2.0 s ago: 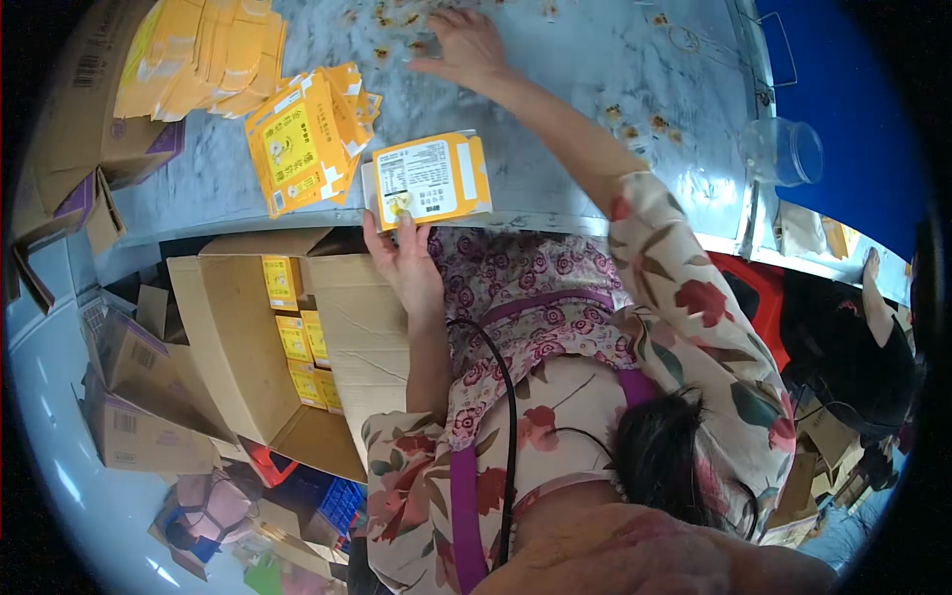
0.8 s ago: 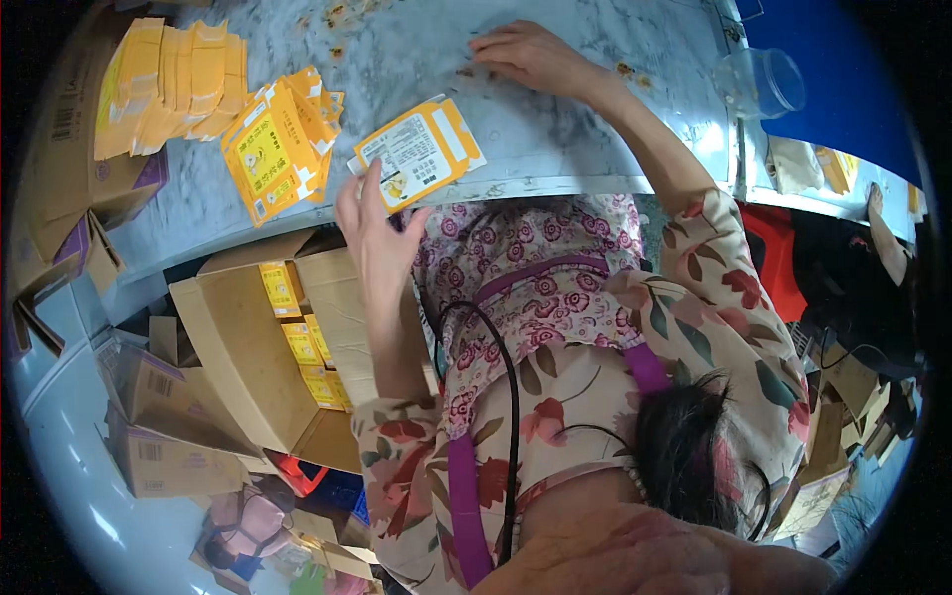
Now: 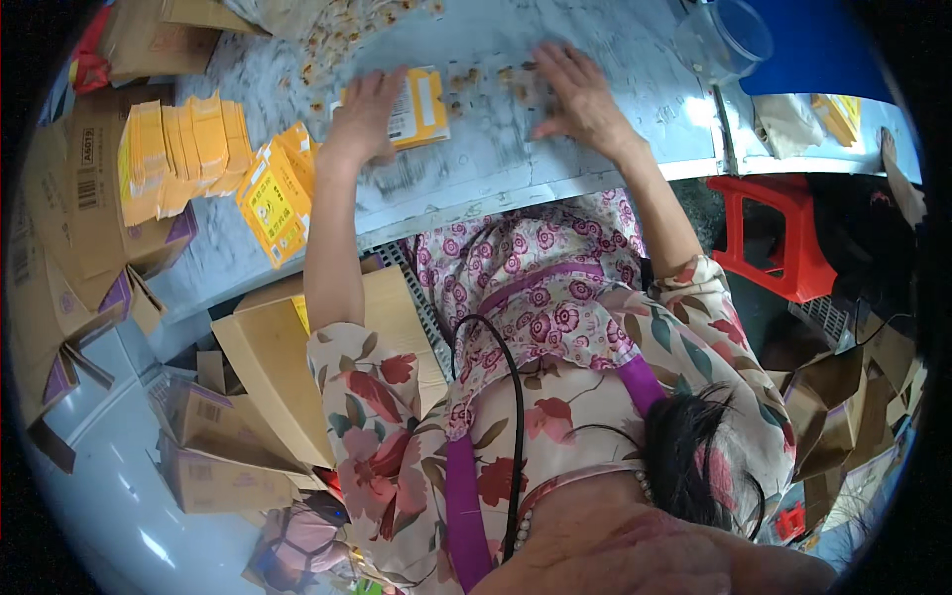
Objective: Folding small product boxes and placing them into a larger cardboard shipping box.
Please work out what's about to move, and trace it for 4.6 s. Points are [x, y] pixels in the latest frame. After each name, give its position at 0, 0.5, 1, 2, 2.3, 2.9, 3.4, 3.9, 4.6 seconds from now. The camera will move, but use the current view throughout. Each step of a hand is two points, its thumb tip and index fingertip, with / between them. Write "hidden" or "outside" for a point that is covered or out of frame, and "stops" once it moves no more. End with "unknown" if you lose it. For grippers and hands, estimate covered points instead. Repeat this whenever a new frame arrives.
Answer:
yellow product box: [402, 110] [458, 91] [409, 89] [425, 122] [395, 113] [481, 200] [497, 260] [474, 247] [322, 339]
handful of wrapped candies: [518, 83] [502, 83] [522, 80] [418, 63] hidden hidden hidden hidden hidden
left hand: [382, 150]/[398, 69] [442, 141]/[450, 53] [436, 150]/[375, 56] [472, 153]/[376, 94] [472, 140]/[357, 112] [430, 183]/[426, 163] [470, 229]/[458, 218] [467, 237]/[427, 206] [313, 364]/[308, 316]
right hand: [538, 128]/[536, 53] [502, 80]/[493, 41] [516, 37]/[517, 7] [415, 39]/[410, 30] [452, 122]/[453, 59] [505, 143]/[492, 140] [487, 199]/[489, 192] [494, 240]/[486, 157] [355, 321]/[328, 335]

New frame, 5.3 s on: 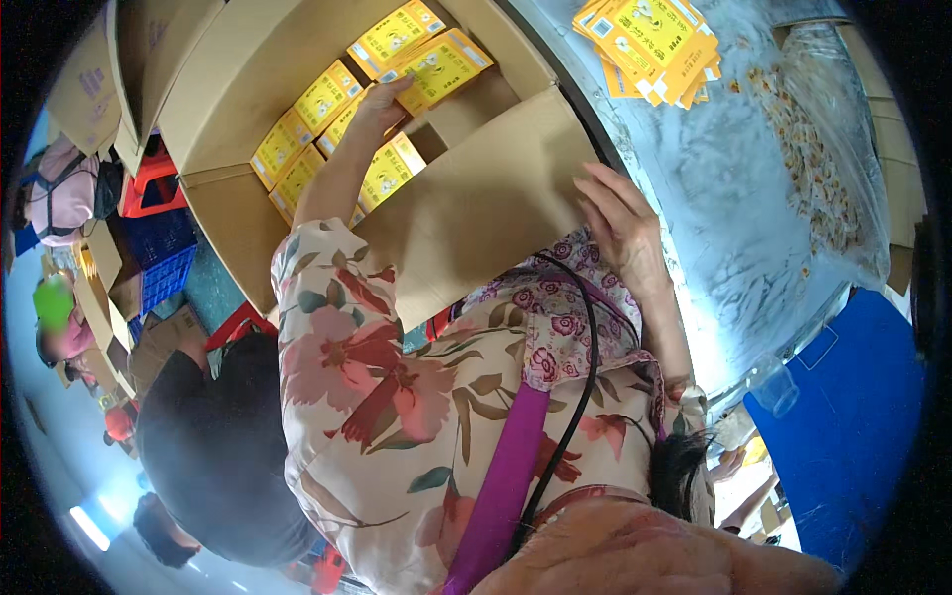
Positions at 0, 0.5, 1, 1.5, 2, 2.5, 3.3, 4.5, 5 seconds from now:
yellow product box: [439, 71] [432, 78] [439, 106] [456, 105] [455, 55] [456, 70] stops
yellow product box: [643, 30] [643, 30] [643, 30] [643, 30] [643, 30] [643, 30] [648, 46] [647, 47] [714, 169]
small stack of flat yellow cartons: [657, 54] [657, 54] [657, 54] [657, 54] [657, 54] [657, 54] [636, 55] [640, 10] [696, 84]
left hand: [413, 72]/[415, 67] [410, 84]/[414, 79] [419, 122]/[430, 117] [443, 119]/[486, 96] [459, 89]/[441, 45] outside [629, 56]/[617, 40] [642, 44]/[650, 30] [633, 100]/[651, 92]
right hand: [589, 204]/[586, 184] [593, 213]/[592, 192] [591, 211]/[590, 191] [596, 216]/[594, 193] [615, 208]/[614, 185] [696, 105]/[707, 105] [644, 15]/outside [645, 11]/outside [702, 214]/[722, 204]

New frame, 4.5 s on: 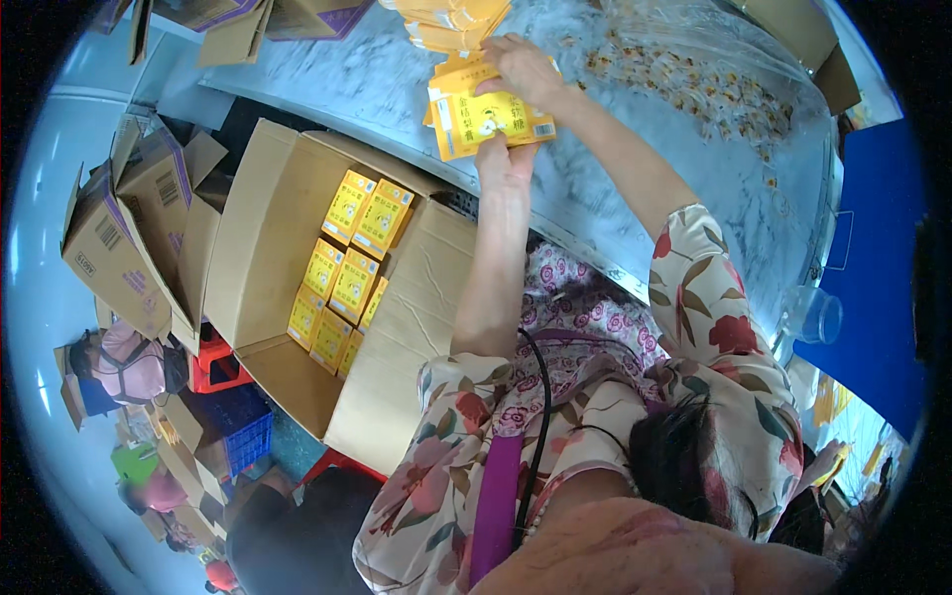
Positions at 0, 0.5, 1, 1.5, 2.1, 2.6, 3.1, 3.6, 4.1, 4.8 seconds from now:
yellow product box: [488, 120] [553, 183] [604, 206] [598, 231] [606, 264] [607, 306] [616, 304] [605, 326] [611, 327] [594, 194]
small stack of flat yellow cartons: [476, 92] [497, 114] stops
left hand: [495, 116]/[497, 99] [483, 175]/[506, 153] [547, 199]/[550, 180] [531, 203]/[538, 192] [577, 231]/[547, 182] [594, 304]/[592, 276] [598, 281]/[582, 229] [572, 283]/[584, 272] [591, 313]/[598, 287] [532, 195]/[530, 182]
right hand: [479, 90]/[489, 64] [580, 219]/[584, 200] [626, 217]/[650, 183] [633, 236]/[633, 217] [637, 268]/[634, 250] [628, 300]/[628, 267] [645, 288]/[643, 265] [639, 298]/[626, 288] [624, 311]/[621, 306] [739, 148]/[744, 137]

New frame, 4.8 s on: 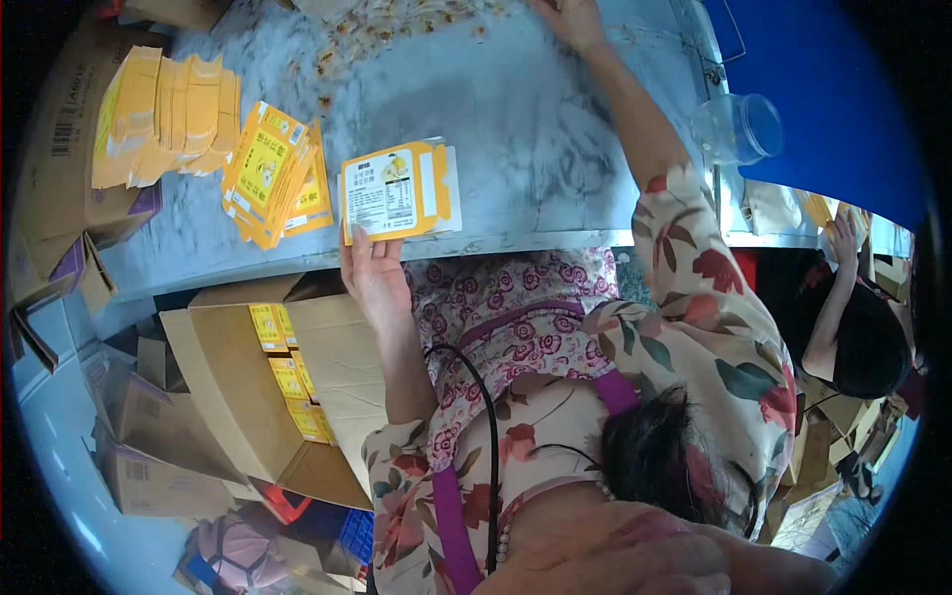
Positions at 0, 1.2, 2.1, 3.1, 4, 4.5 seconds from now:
yellow product box: [396, 190] [381, 203] [379, 208] [385, 204] [391, 204] [400, 201]
handful of wrapped candies: hidden [535, 145] [548, 154] [505, 146] [550, 149] [550, 149]
left hand: [353, 231]/[352, 213] [349, 244]/[339, 229] [349, 247]/[341, 231] [353, 243]/[346, 226] [373, 272]/[342, 250] [400, 249]/[401, 160]
right hand: [536, 6]/outside [553, 105]/[549, 77] [606, 38]/[592, 30] [467, 159]/[463, 133] [550, 34]/[547, 23] [611, 161]/[601, 113]

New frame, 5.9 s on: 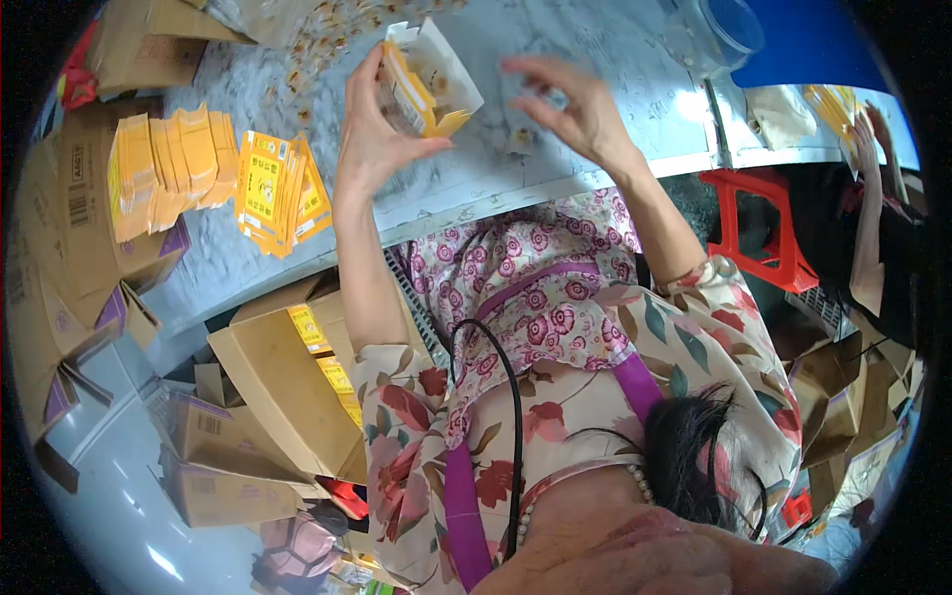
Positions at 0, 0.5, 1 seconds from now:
yellow product box: [425, 85] [420, 112] [419, 110]
handful of wrapped candies: [433, 83] [413, 102] hidden
left hand: [447, 145]/[383, 49] [472, 158]/[357, 98] [470, 147]/[351, 127]
right hand: [520, 113]/[507, 68] [490, 71]/[483, 35] [451, 151]/[458, 73]

